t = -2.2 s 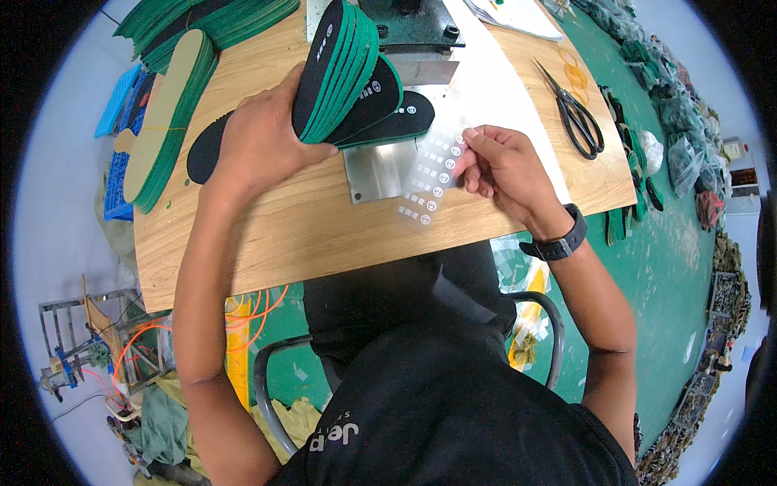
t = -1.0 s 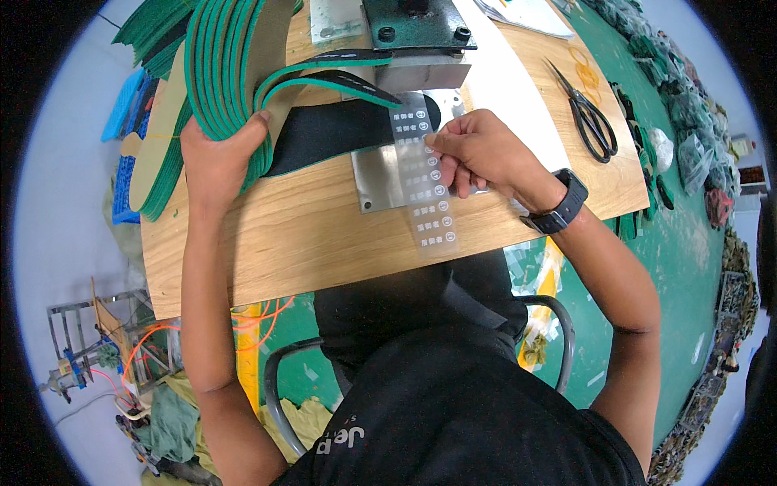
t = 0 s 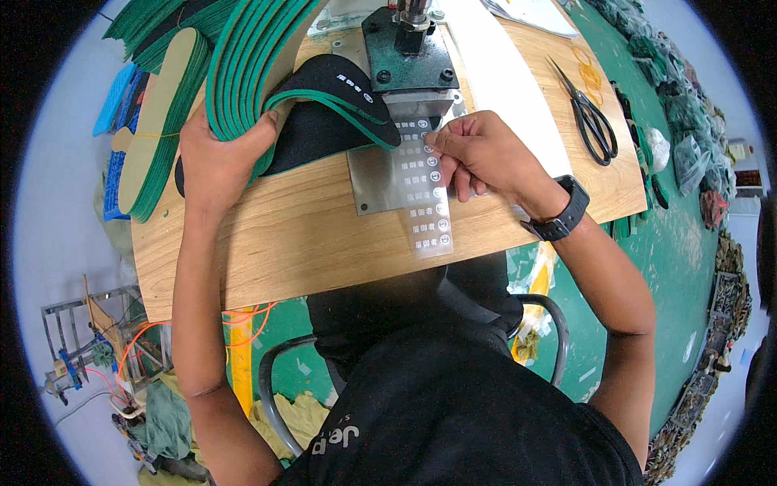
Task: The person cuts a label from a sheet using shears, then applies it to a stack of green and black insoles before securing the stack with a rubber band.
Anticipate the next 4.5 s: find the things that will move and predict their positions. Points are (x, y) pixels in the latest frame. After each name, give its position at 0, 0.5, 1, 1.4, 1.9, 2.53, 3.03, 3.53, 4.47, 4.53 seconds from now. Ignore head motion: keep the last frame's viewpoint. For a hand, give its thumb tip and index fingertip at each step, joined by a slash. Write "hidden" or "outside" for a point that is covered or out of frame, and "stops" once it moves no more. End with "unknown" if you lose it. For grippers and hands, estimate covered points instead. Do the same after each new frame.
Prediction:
stack of green and black insoles: (291, 109) (286, 112) (296, 141) (261, 187) (275, 242) (604, 116) (607, 120) (616, 128) stops
stack of green and black insoles: (163, 122) (163, 122) (163, 122) (163, 122) (163, 122) (170, 109) (173, 173) (200, 229) (336, 265) (341, 263)
clear label strip: (424, 185) (428, 187) (520, 186) hidden hidden hidden hidden hidden hidden hidden
yellow rubber band: (158, 135) (158, 135) (158, 135) (158, 135) hidden hidden (162, 173) (193, 219) (674, 273) (682, 271)
left hand: (272, 118)/(254, 99) (272, 156)/(247, 105) (262, 190)/(247, 110) (272, 224)/(242, 148) (152, 255)/(151, 171) (159, 175)/(134, 154) (115, 231)/(123, 231) (202, 275)/(160, 219) (205, 316)/(181, 240) (207, 317)/(191, 240)
right hand: (430, 138)/(438, 163) (440, 139)/(435, 149) (510, 158)/(512, 133) (294, 221)/(257, 149) (320, 278)/(312, 218) (607, 132)/(630, 130) (616, 110)/(624, 110) (326, 273)/(316, 230) (697, 310)/(692, 210) (686, 323)/(698, 191)

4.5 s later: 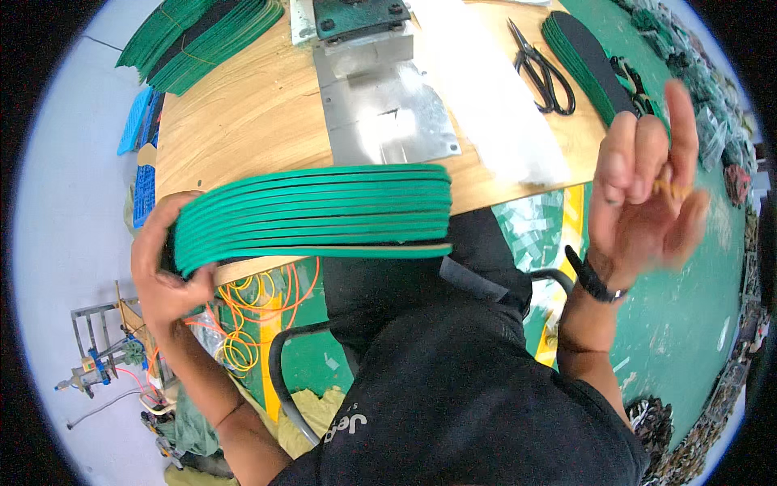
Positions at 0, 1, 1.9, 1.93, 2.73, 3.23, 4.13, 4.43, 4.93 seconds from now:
stack of green and black insoles: (313, 214) (332, 181) (333, 188) (329, 190) (324, 183) (325, 184) (321, 161) (306, 123) (300, 115)
yellow rubber band: (671, 190) (480, 143) (486, 134) (486, 124) (467, 144) (476, 145) (471, 119) (446, 72) (455, 64)
left hand: (207, 268)/(196, 201) (281, 228)/(241, 181) (252, 233)/(220, 190) (247, 232)/(220, 190) (204, 212)/(227, 173) (264, 256)/(232, 183) (265, 231)/(198, 160) (256, 188)/(203, 118) (247, 170)/(204, 112)
right hand: (672, 228)/(633, 68) (416, 191)/(409, 119) (430, 167)/(433, 113) (428, 159)/(431, 114) (410, 183)/(416, 113) (416, 192)/(419, 118) (427, 161)/(427, 103) (401, 114)/(413, 76) (407, 101)/(422, 59)

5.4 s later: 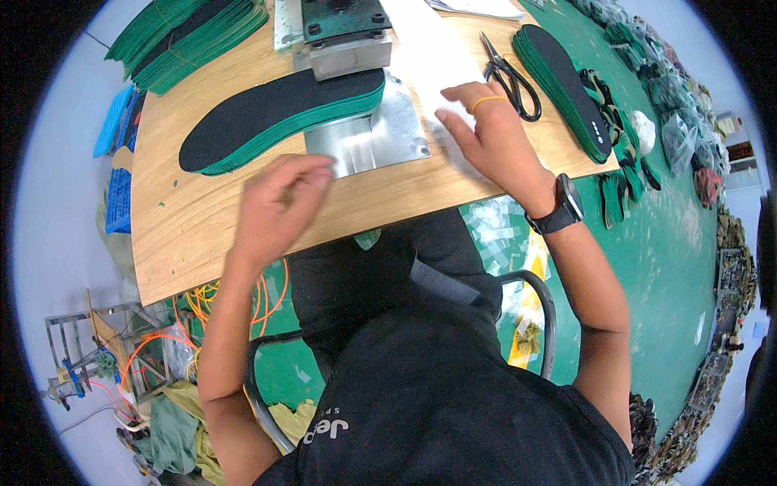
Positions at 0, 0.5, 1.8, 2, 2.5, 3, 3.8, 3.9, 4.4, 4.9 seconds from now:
clear label strip: hidden (517, 177) (418, 200) (421, 177) (401, 172) (398, 196) (384, 251) (413, 219) (407, 236) (361, 192)
black shears: (510, 78) (510, 78) (509, 75) (547, 97) (479, 233) (463, 228) (530, 226) (556, 175) (531, 95) (531, 95)
yellow rubber band: (487, 101) (561, 167) hidden hidden (508, 240) (498, 232) (559, 240) (550, 235) (495, 209) (426, 182)
left hand: (319, 180)/(326, 165) (469, 190)/(453, 189) (420, 168)/(429, 175) (415, 181)/(424, 181) (395, 173)/(407, 177) (405, 176)/(409, 177) (395, 228)/(394, 226) (406, 220)/(402, 213) (395, 237)/(417, 219) (306, 155)/(319, 130)
right hand: (445, 115)/(448, 96) (509, 165)/(525, 137) (511, 84)/(526, 78) (534, 121)/(554, 75) (504, 293)/(462, 224) (475, 291)/(446, 219) (505, 253)/(515, 219) (530, 191)/(546, 168) (440, 243)/(443, 192) (373, 183)/(370, 199)

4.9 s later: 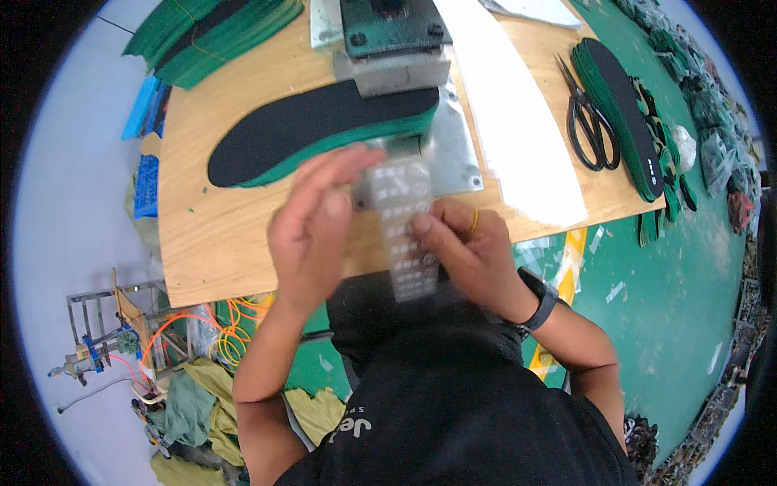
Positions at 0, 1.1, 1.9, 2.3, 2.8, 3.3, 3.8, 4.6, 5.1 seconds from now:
stack of green and black insoles: (318, 131) (325, 117) (319, 120) (322, 120) (316, 121) (322, 125) (327, 121) (306, 125) (317, 118)
clear label strip: (404, 228) (408, 159) (415, 161) (405, 224) (414, 154) (413, 160) (412, 151) (411, 146) (409, 155)
yellow rubber band: (475, 222) (459, 120) (465, 124) (475, 210) (465, 121) (461, 122) stops
left hand: (345, 192)/(359, 159) (354, 138)/(336, 78) (344, 137)/(337, 83) (326, 124)/(330, 95) (295, 105)/(297, 104) (310, 111)/(307, 100) (346, 138)/(332, 74) (292, 73)/(292, 72) (344, 119)/(328, 95)
right hand: (418, 222)/(413, 234) (417, 123)/(413, 146) (423, 119)/(414, 137) (426, 200)/(419, 216) (423, 121)/(418, 140) (420, 118)/(415, 142) (426, 119)/(417, 145) (418, 123)/(418, 151) (419, 118)/(415, 151)

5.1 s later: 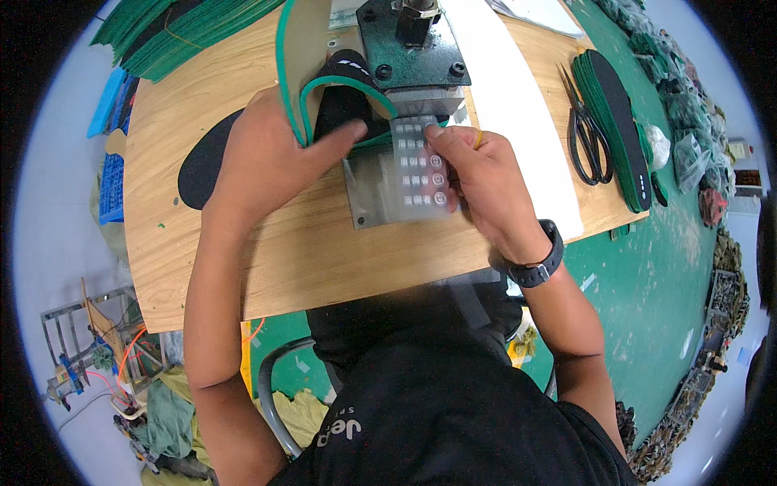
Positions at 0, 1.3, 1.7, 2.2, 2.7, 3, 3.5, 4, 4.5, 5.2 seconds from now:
stack of green and black insoles: (318, 119) (304, 114) (321, 111) (294, 124) (292, 122) (317, 115) (310, 121) (290, 125) (322, 113) (290, 128)
clear label strip: (420, 168) (422, 154) (418, 152) (422, 134) (420, 140) (418, 144) (450, 132) (411, 127) (407, 133) (409, 120)
left hand: (351, 123)/(330, 92) (283, 95)/(279, 107) (341, 143)/(328, 82) (281, 97)/(288, 86) (288, 102)/(288, 91) (342, 142)/(324, 68) (308, 112)/(307, 80) (276, 96)/(272, 97) (334, 138)/(317, 56) (278, 104)/(279, 86)
right hand: (434, 127)/(426, 163) (430, 124)/(432, 154) (429, 133)/(429, 160) (440, 128)/(439, 155) (429, 129)/(432, 157) (433, 132)/(433, 158) (463, 126)/(456, 149) (428, 127)/(434, 158) stops

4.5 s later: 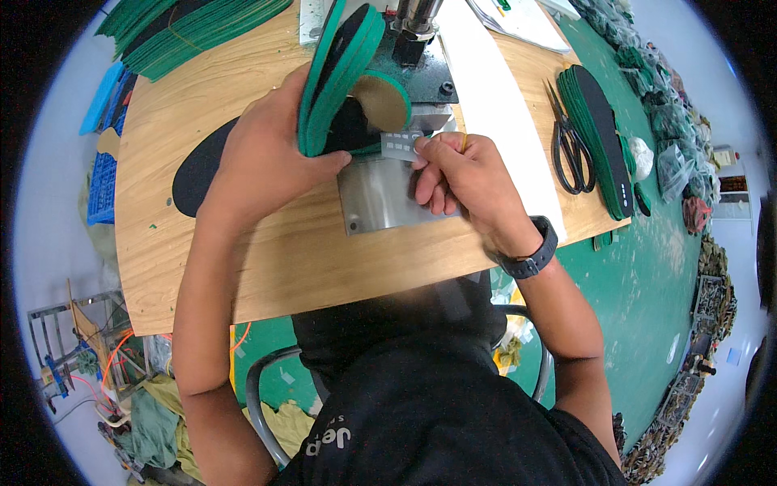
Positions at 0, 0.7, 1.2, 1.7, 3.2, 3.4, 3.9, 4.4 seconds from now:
stack of green and black insoles: (322, 122) (291, 134) (288, 138) (326, 130) (295, 140) (295, 132) (323, 138) (314, 135)
clear label strip: (401, 145) (403, 132) (398, 146) (404, 132) (402, 135) (398, 133) (453, 126) (591, 78)
yellow rubber band: (464, 143) (463, 140) (462, 138) (467, 140) hidden (479, 162) hidden hidden
left hand: (332, 146)/(321, 66) (282, 109)/(283, 93) (284, 110)/(279, 97) (323, 153)/(312, 64) (282, 128)/(272, 123) (293, 131)/(277, 120) (329, 176)/(317, 74) (300, 148)/(293, 90)
right hand: (419, 141)/(420, 170) (418, 140)/(423, 165) (417, 140)/(421, 165) (430, 143)/(421, 161) (433, 147)/(436, 153) (422, 173)/(425, 140) (471, 133)/(468, 132) (647, 120)/(635, 109)

